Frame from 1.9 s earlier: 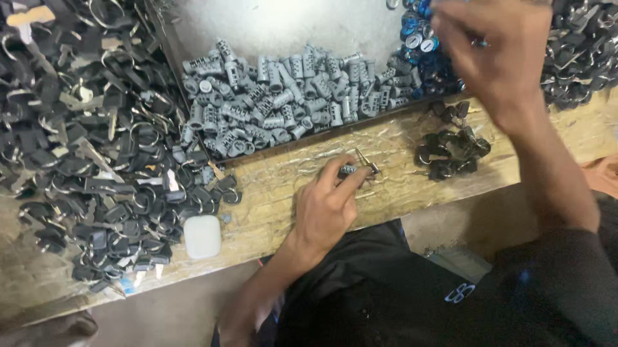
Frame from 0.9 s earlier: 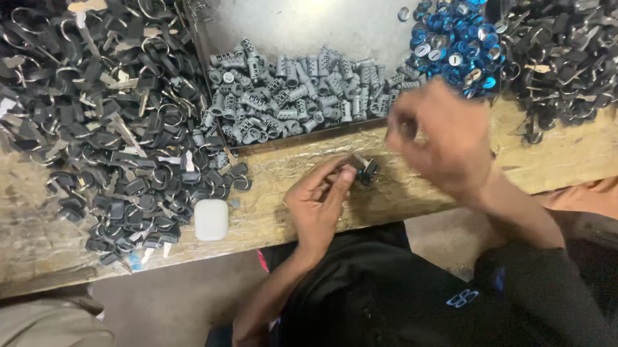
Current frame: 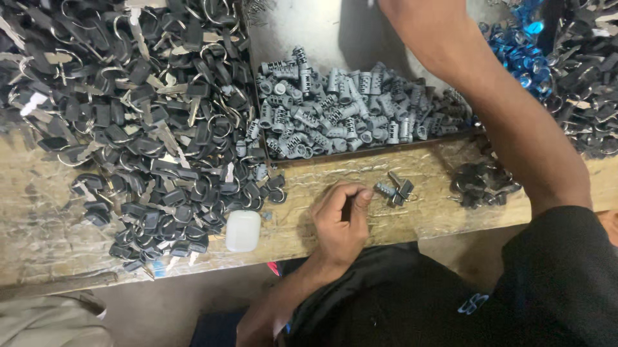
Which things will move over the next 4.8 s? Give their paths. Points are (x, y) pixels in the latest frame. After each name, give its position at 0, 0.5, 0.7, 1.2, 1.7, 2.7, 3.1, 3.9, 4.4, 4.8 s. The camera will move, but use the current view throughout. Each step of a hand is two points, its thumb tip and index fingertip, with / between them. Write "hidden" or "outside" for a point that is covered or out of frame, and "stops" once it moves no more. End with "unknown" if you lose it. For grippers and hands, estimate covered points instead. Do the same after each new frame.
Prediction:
left hand: (368, 189)/(363, 190) (360, 189)/(360, 191) (364, 187)/(365, 189) (388, 208)/(382, 205) (371, 198)/(371, 196) (353, 176)/(355, 180) (335, 172)/(341, 177) (359, 205)/(367, 204) (356, 210)/(357, 210) (353, 204)/(356, 205)

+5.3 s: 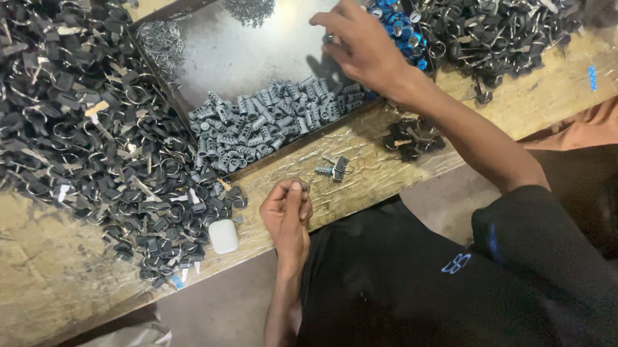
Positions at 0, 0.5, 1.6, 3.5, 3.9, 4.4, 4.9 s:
grey slotted lock cylinder: hidden (350, 182) (343, 176) (317, 185) (329, 196) (339, 197) (350, 232)
blue lock cap: hidden hidden hidden hidden (365, 149) (359, 159) (351, 222)
left hand: (296, 185)/(304, 187) (325, 188)/(336, 194) (328, 173)/(331, 180) (315, 185)/(310, 183) (325, 192)/(320, 191) (340, 197)/(337, 193) (353, 226)/(343, 217)
right hand: (325, 48)/(314, 30) (351, 186)/(354, 169) (351, 179)/(347, 167) unknown

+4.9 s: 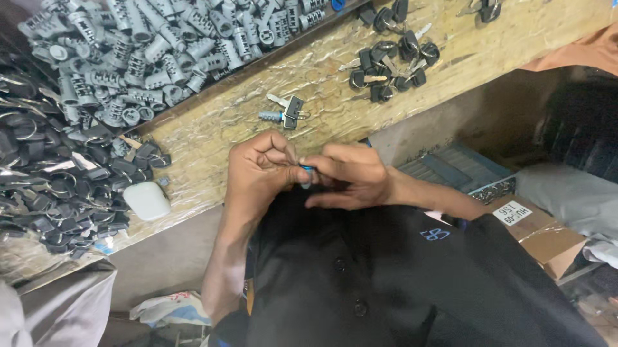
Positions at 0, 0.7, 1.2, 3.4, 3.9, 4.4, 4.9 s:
black-headed keys with grey lock cylinder: (287, 113) (281, 121) (287, 147) hidden hidden hidden hidden
grey slotted lock cylinder: (305, 179) (255, 146) (264, 148) hidden hidden hidden hidden
blue lock cap: (306, 168) (256, 141) (266, 144) hidden hidden hidden hidden
left hand: (309, 170)/(297, 159) (256, 141)/(261, 137) (270, 149)/(268, 137) (249, 99)/(263, 97) (211, 106)/(215, 98) (230, 99)/(235, 95) (215, 99)/(223, 95)
right hand: (313, 186)/(311, 161) (303, 128)/(297, 108) (299, 140)/(303, 139) outside unknown

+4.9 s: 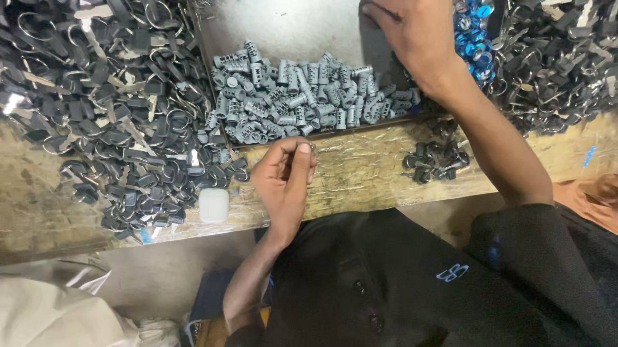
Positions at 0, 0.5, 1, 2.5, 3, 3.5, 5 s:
left hand: (306, 147)/(311, 146) (334, 155)/(338, 154) (353, 176)/(353, 175) (334, 163)/(337, 165) (323, 165)/(327, 167) (305, 159)/(310, 160) (301, 157)/(308, 154)
right hand: (371, 12)/(373, 4) (370, 145)/(373, 139) (365, 179)/(368, 173) unknown

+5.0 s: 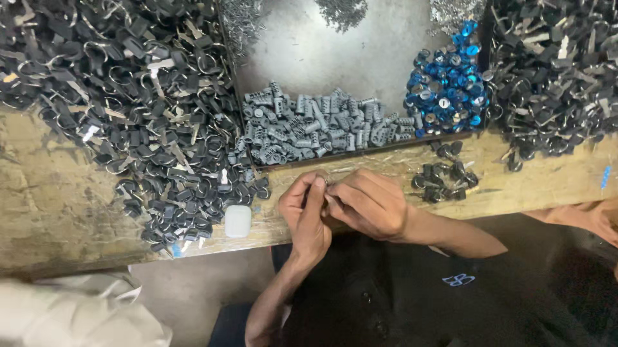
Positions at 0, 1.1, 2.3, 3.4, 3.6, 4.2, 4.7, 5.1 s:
grey slotted lock cylinder: hidden hidden hidden (373, 183) (370, 208) (359, 213) (357, 204) (364, 200)
left hand: (317, 181)/(324, 178) (342, 193)/(347, 189) (341, 202)/(345, 202) (351, 202)/(363, 205) (351, 206)/(360, 212) (348, 211)/(346, 213) (348, 200)/(344, 205) (353, 195)/(354, 200)
right hand: (329, 193)/(336, 187) (357, 195)/(362, 192) (372, 118)/(376, 105) (378, 177)/(378, 162) (376, 207)/(377, 194) (363, 214)/(369, 203) (362, 211)/(368, 198) (367, 205)/(377, 197)

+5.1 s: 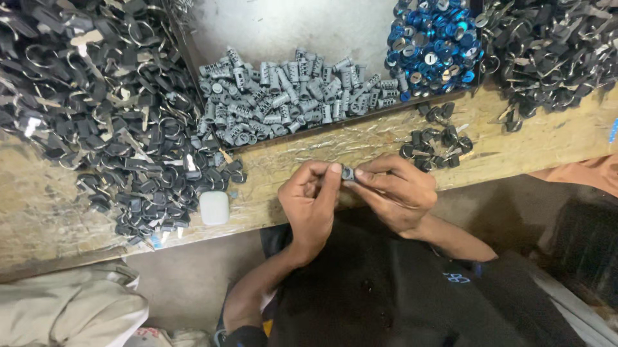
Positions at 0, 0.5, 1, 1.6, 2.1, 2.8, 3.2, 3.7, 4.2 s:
grey slotted lock cylinder: (348, 173) (353, 172) (331, 174) (326, 167) (316, 151) (313, 162) (322, 185) (341, 226) (340, 190)
blue lock cap: hidden hidden hidden (363, 23) (359, 78) (354, 140) (348, 171) (346, 218) (342, 186)
left hand: (336, 168)/(338, 174) (348, 170)/(343, 165) (328, 165)/(330, 163) (325, 165)/(324, 163) (315, 149)/(314, 148) (308, 157)/(306, 154) (318, 179)/(318, 177) (337, 211)/(332, 204) (340, 187)/(344, 184)
right hand: (351, 179)/(361, 170) (357, 175)/(365, 168) (395, 101)/(398, 99) (369, 19)/(377, 9) (364, 38)/(364, 29) (374, 158)/(380, 150) (353, 180)/(357, 169) (349, 228)/(356, 214) (405, 173)/(403, 168)

